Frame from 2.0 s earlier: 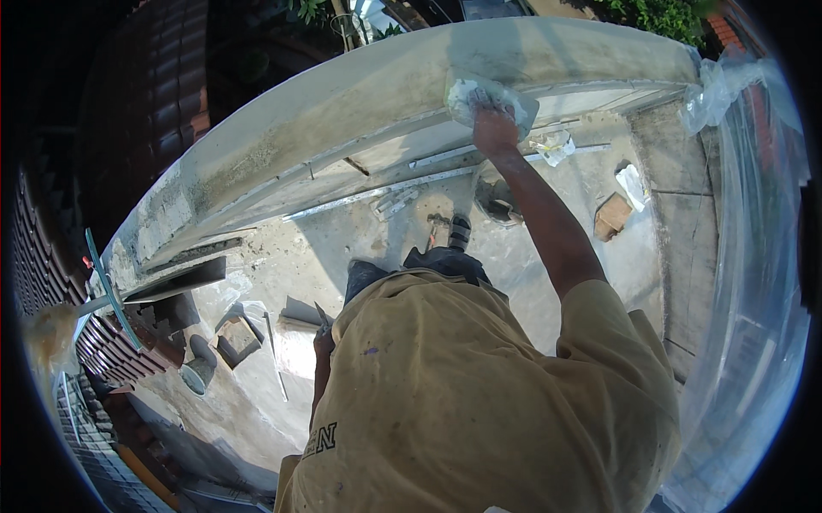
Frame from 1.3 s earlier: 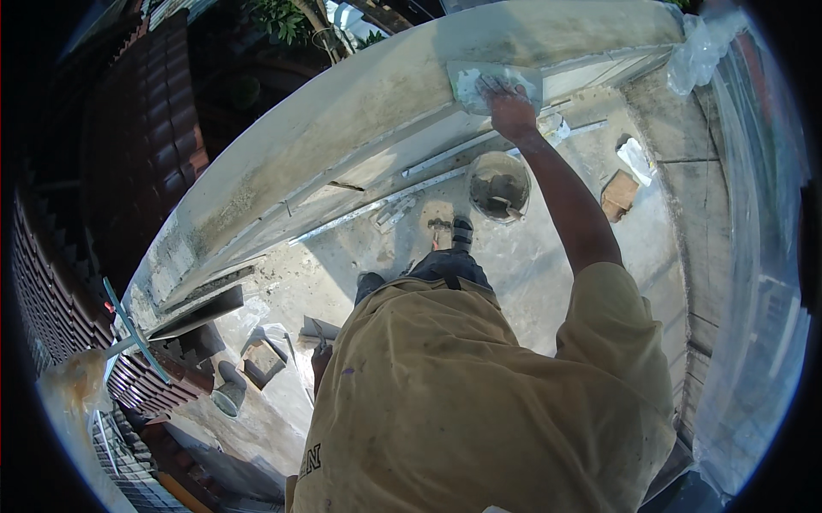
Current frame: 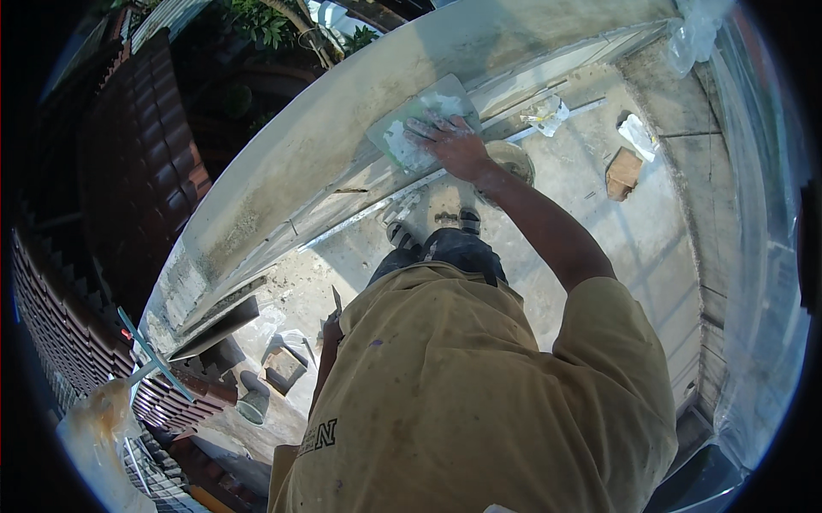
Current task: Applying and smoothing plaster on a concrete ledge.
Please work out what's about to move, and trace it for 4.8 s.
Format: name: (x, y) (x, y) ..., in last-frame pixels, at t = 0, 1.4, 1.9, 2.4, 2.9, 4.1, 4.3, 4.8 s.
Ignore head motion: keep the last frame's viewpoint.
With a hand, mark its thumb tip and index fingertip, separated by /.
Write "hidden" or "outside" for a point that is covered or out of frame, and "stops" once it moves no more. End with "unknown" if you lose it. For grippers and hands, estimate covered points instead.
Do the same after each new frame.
green plastering float: (423, 126) (559, 51) (518, 47) (393, 99) (333, 165) (520, 52) (556, 39) (603, 31)
small narrow trowel: (337, 303) (388, 277) (378, 293) (349, 295) (351, 308) (424, 317) (428, 312) (474, 321)
left hand: (342, 316)/(341, 310) (402, 292)/(398, 286) (390, 306)/(383, 298) (362, 308)/(358, 299) (361, 316)/(360, 312) (432, 326)/(430, 321) (440, 319)/(438, 317) (487, 325)/(482, 322)
right hand: (434, 143)/(412, 129) (563, 65)/(546, 45) (499, 67)/(486, 49) (396, 113)/(378, 101) (351, 158)/(327, 156) (524, 68)/(504, 48) (562, 55)/(541, 38) (600, 49)/(587, 27)

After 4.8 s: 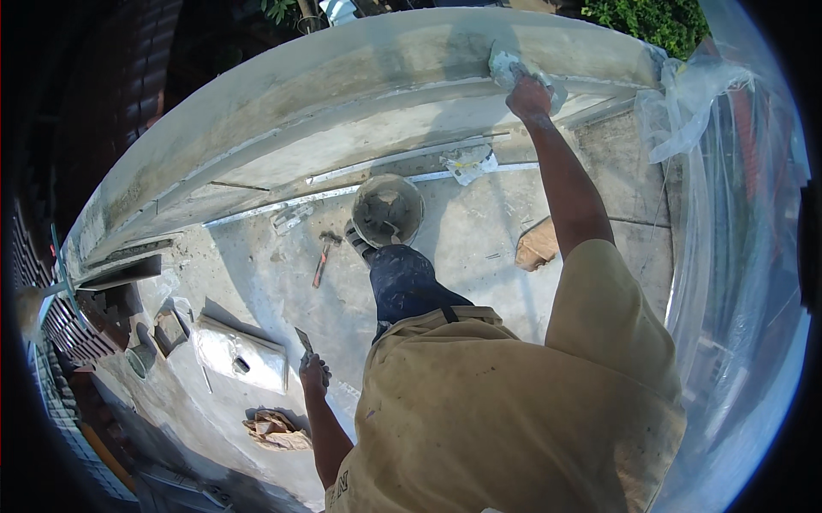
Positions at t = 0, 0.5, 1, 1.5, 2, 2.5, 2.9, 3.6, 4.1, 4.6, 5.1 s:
green plastering float: (524, 77) (496, 90) (619, 89) (638, 82) (643, 79) (630, 62) (617, 55) (531, 46) (553, 48) (488, 33) (412, 60)
small narrow trowel: (306, 346) (334, 321) (407, 260) (419, 239) (431, 255) (435, 235) (436, 248) (430, 252) (401, 279) (383, 295) (394, 295)
left hand: (316, 354)/(315, 350) (345, 333)/(341, 328) (412, 274)/(411, 275) (432, 251)/(424, 247) (442, 271)/(438, 267) (448, 248)/(442, 245) (449, 259)/(443, 256) (445, 262)/(437, 259) (416, 291)/(413, 287) (398, 303)/(396, 301) (406, 303)/(403, 302)
right hand: (513, 96)/(506, 70) (515, 101)/(499, 80) (611, 99)/(606, 79) (637, 96)/(633, 77) (638, 88)/(636, 77) (622, 73)/(617, 59) (609, 63)/(604, 51) (534, 48)/(525, 37) (537, 54)/(529, 40) (482, 46)/(470, 32) (422, 65)/(403, 50)

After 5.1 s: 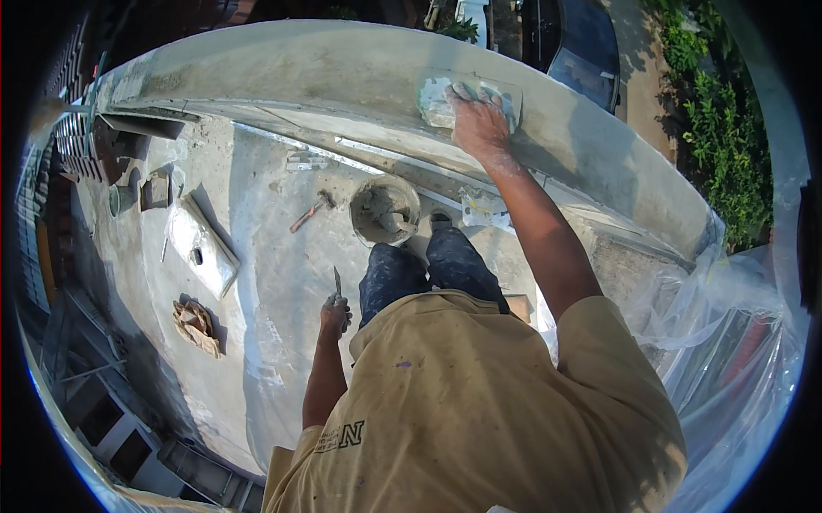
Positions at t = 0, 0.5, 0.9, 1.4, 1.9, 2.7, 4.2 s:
green plastering float: (470, 103) (478, 102) (442, 79) (356, 71) (355, 76) (301, 45) (591, 148)
small narrow trowel: (338, 285) (295, 272) (256, 255) (270, 272) (261, 262) (265, 270) (300, 247)
left hand: (342, 298)/(342, 295) (301, 286)/(301, 281) (263, 268)/(264, 264) (272, 282)/(273, 278) (265, 273)/(266, 268) (270, 283)/(272, 279) (303, 259)/(304, 257)
right hand: (475, 113)/(468, 88) (467, 112)/(461, 80) (421, 90)/(415, 62) (363, 86)/(359, 61) (342, 84)/(336, 60) (290, 62)/(293, 51) (569, 162)/(575, 141)

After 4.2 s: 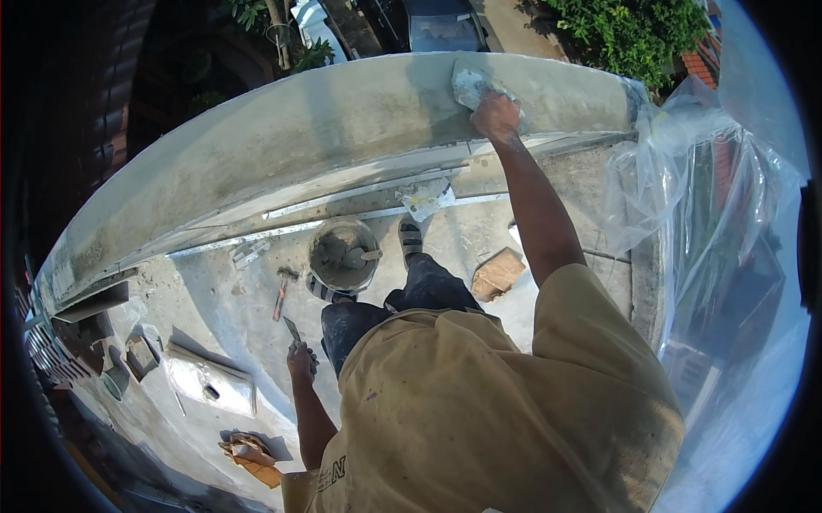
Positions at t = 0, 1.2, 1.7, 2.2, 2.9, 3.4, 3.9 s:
green plastering float: (484, 90) (594, 112) (607, 114) (550, 130) (448, 141) (360, 177) (340, 165)
small narrow trowel: (294, 335) (353, 326) (392, 282) (375, 292) (297, 354) (291, 368) (233, 360)
left hand: (303, 343)/(303, 340) (363, 336)/(360, 335) (405, 297)/(395, 292) (390, 310)/(380, 302) (311, 365)/(307, 360) (304, 374)/(301, 369) (245, 371)/(244, 364)
right hand: (472, 114)/(467, 93) (585, 127)/(583, 107) (602, 127)/(600, 111) (539, 147)/(533, 121) (432, 164)/(424, 137) (376, 188)/(351, 164) (329, 192)/(312, 166)

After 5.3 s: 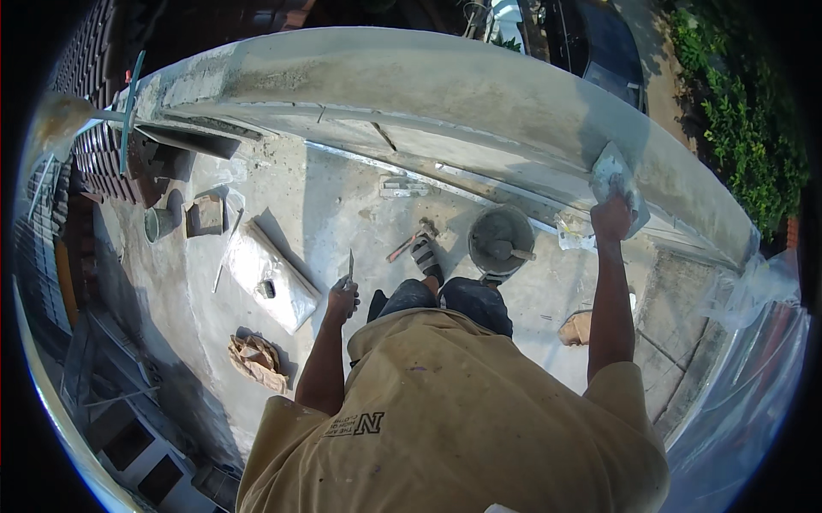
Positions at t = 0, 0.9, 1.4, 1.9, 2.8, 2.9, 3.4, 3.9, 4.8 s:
green plastering float: (618, 187) (363, 104) (369, 66) (393, 101) (445, 98) (461, 126) (534, 106) (598, 197) (513, 280)
small narrow trowel: (351, 268) (356, 313) (359, 311) (363, 315) (363, 295) (365, 294) (371, 293) (438, 242) (446, 273)
left hand: (355, 285)/(351, 277) (359, 322)/(357, 318) (363, 322)/(361, 318) (366, 324)/(365, 320) (366, 306)/(365, 300) (367, 305)/(367, 300) (382, 307)/(379, 302) (450, 276)/(454, 273) (467, 311)/(481, 306)
right hand: (600, 203)/(607, 171) (361, 112)/(351, 95) (366, 85)/(361, 72) (401, 105)/(382, 85) (467, 114)/(453, 90) (472, 125)/(451, 101) (521, 123)/(509, 95) (614, 213)/(612, 190) (534, 270)/(520, 263)

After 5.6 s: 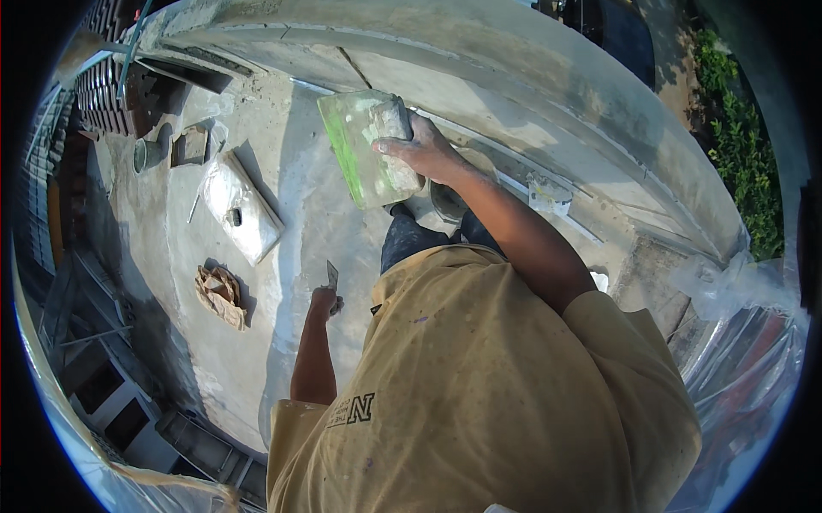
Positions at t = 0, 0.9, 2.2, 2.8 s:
green plastering float: (370, 147) (459, 224) (396, 230) (412, 205)
small narrow trowel: (331, 278) (394, 182) (440, 151) (440, 151)
left hand: (336, 281)/(334, 278) (399, 205)/(385, 206) (387, 224)/(387, 230) (397, 189)/(405, 196)
right hand: (388, 152)/(400, 125) (474, 227)/(473, 225) (461, 213)/(467, 204) (495, 241)/(493, 233)

